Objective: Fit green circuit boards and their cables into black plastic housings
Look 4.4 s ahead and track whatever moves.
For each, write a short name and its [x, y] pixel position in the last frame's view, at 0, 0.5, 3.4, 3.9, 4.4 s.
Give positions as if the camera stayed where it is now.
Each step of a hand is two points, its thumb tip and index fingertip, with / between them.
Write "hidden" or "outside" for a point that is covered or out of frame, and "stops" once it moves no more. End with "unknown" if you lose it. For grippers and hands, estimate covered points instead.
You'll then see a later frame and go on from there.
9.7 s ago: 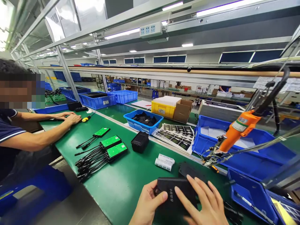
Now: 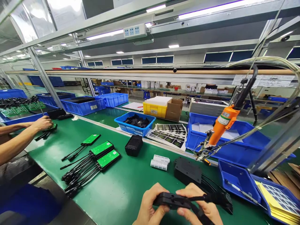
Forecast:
black plastic housing with cables: [172, 201] [170, 210] [170, 223] [173, 224] [174, 223]
left hand: [168, 205]/[169, 196] [165, 214]/[162, 194] outside/[168, 218] [172, 221]/[169, 212] outside/[171, 216]
right hand: [180, 209]/[179, 194] [185, 211]/[184, 209] unknown

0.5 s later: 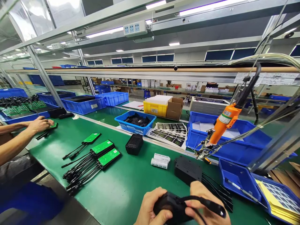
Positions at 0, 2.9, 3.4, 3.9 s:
black plastic housing with cables: [171, 208] [171, 222] [173, 222] [175, 221]
left hand: [166, 213]/[163, 193] outside/[168, 216] [173, 219]/[170, 210] [174, 224]/[172, 214]

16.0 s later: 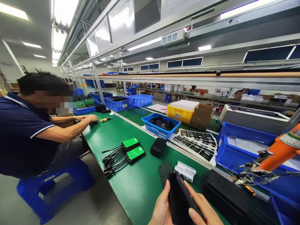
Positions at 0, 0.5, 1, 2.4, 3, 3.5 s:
black plastic housing with cables: [180, 199] [181, 204] [186, 208] [186, 220] outside [167, 174]
left hand: [170, 180]/[184, 182] [180, 214]/[175, 178] [178, 215]/[178, 189] outside/[185, 214] outside/[179, 223] [135, 166]/[136, 160]

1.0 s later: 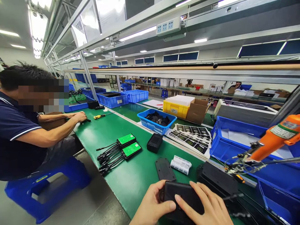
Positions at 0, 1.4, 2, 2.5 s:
black plastic housing with cables: [182, 200] [182, 211] [170, 218] [163, 168]
left hand: [174, 208]/[174, 182] [181, 217]/[181, 206] [171, 223]/[176, 215] [131, 162]/[132, 156]
right hand: [190, 212]/[176, 198] [189, 221]/[185, 205] outside/[170, 209] [173, 176]/[165, 172]

